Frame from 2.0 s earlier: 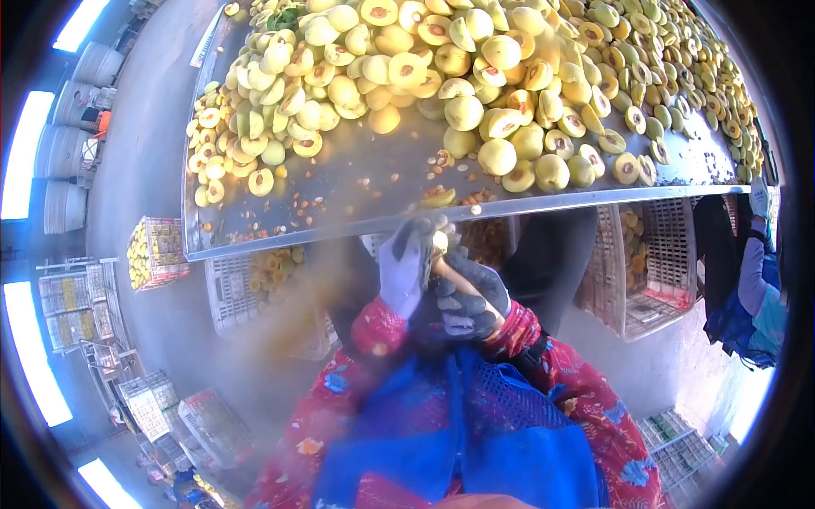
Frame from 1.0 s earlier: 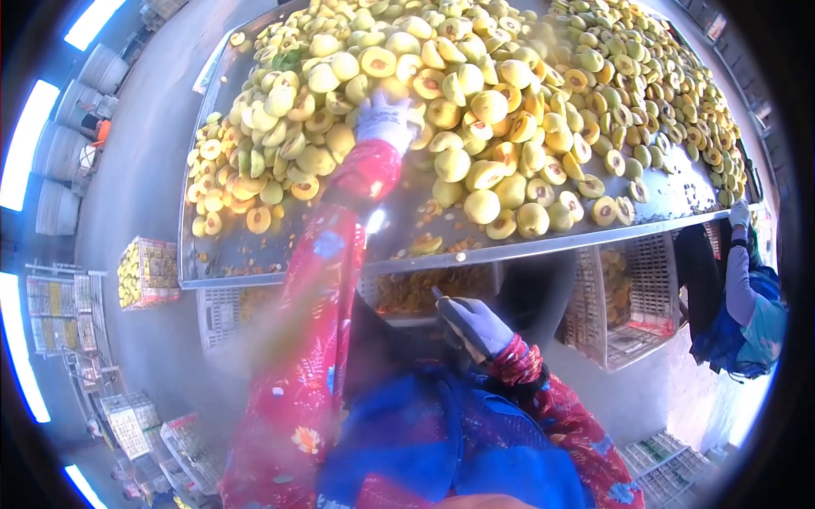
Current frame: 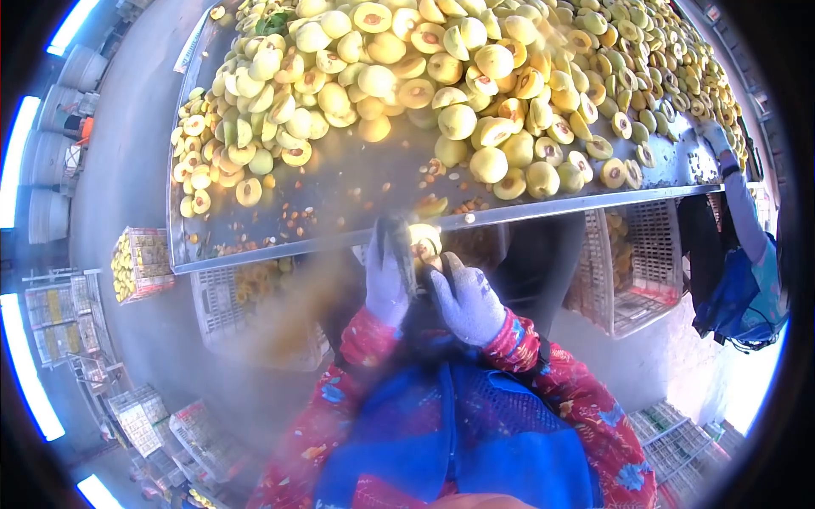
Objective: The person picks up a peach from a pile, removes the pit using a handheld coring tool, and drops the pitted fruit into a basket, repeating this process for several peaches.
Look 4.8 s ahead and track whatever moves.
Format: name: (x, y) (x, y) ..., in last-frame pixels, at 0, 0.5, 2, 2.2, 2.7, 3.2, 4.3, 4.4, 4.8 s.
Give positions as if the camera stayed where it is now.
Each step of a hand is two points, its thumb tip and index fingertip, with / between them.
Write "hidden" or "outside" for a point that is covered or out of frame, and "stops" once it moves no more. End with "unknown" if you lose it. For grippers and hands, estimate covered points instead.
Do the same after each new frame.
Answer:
wooden-handled coring tool: (439, 272) (450, 277) (464, 304) (462, 300) (466, 295) (454, 288) (456, 303) (459, 300) (453, 297)
yellow peach half: (424, 243) (433, 251) (440, 262) (433, 261) hidden hidden hidden hidden hidden
yellow peach half: hidden hidden hidden hidden hidden (331, 193) (428, 257) (391, 258) hidden
left hand: (395, 228)/(406, 217) (418, 238)/(421, 224) (420, 249)/(431, 243) (418, 246)/(434, 235) (280, 168)/(253, 164) (321, 209)/(324, 192) (415, 255)/(413, 241) (398, 262)/(378, 243) (323, 182)/(303, 158)
right hand: (426, 284)/(437, 274) (443, 278)/(440, 273) (455, 276)/(453, 303) (462, 271)/(454, 307) (457, 269)/(446, 285) (443, 267)/(437, 289) (448, 274)/(442, 304) (452, 271)/(438, 298) (447, 270)/(433, 289)

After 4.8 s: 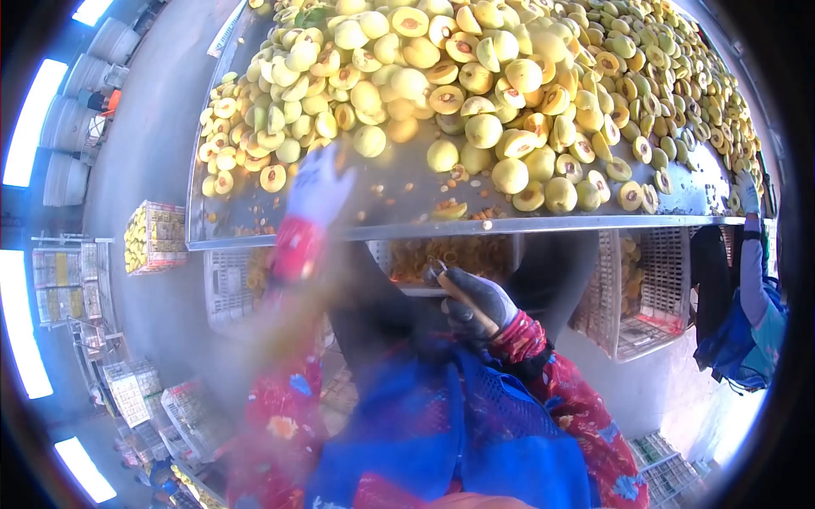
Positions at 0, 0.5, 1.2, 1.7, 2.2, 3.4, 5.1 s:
wooden-handled coring tool: (463, 299) (474, 285) (450, 271) (447, 283) (461, 312) (479, 303) (515, 312)
yellow peach half: (369, 141) (389, 184) (418, 246) (432, 253) (442, 253) hidden hidden
left hand: (349, 175)/(332, 150) (384, 168)/(385, 166) (409, 238)/(412, 222) (403, 237)/(417, 232) (417, 249)/(421, 237) (361, 218)/(335, 206) (365, 243)/(355, 220)
right hand: (461, 272)/(445, 289) (468, 258)/(461, 286) (440, 276)/(452, 264) (435, 289)/(448, 282) (446, 284)/(441, 298) (476, 272)/(450, 282) (505, 275)/(490, 304)

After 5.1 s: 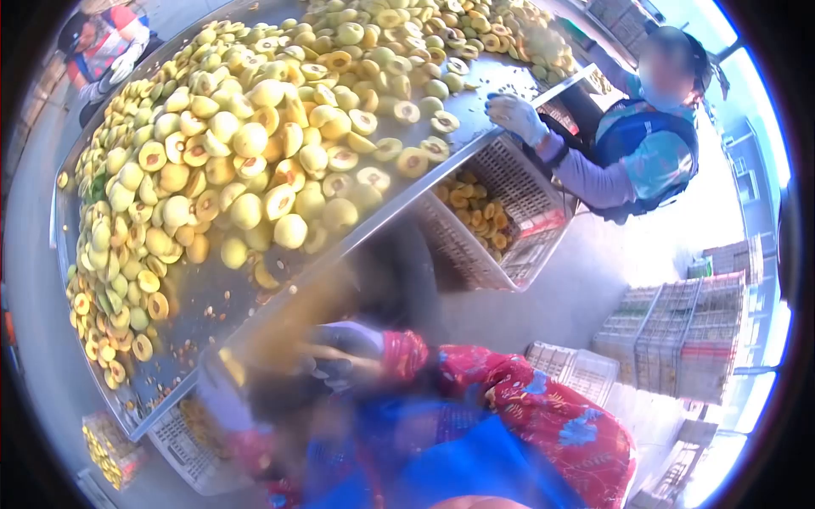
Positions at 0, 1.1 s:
wooden-handled coring tool: (334, 355) (288, 323)
left hand: (220, 365)/(203, 351) (254, 320)/(252, 306)
right hand: (302, 333)/(308, 363) (287, 335)/(287, 314)

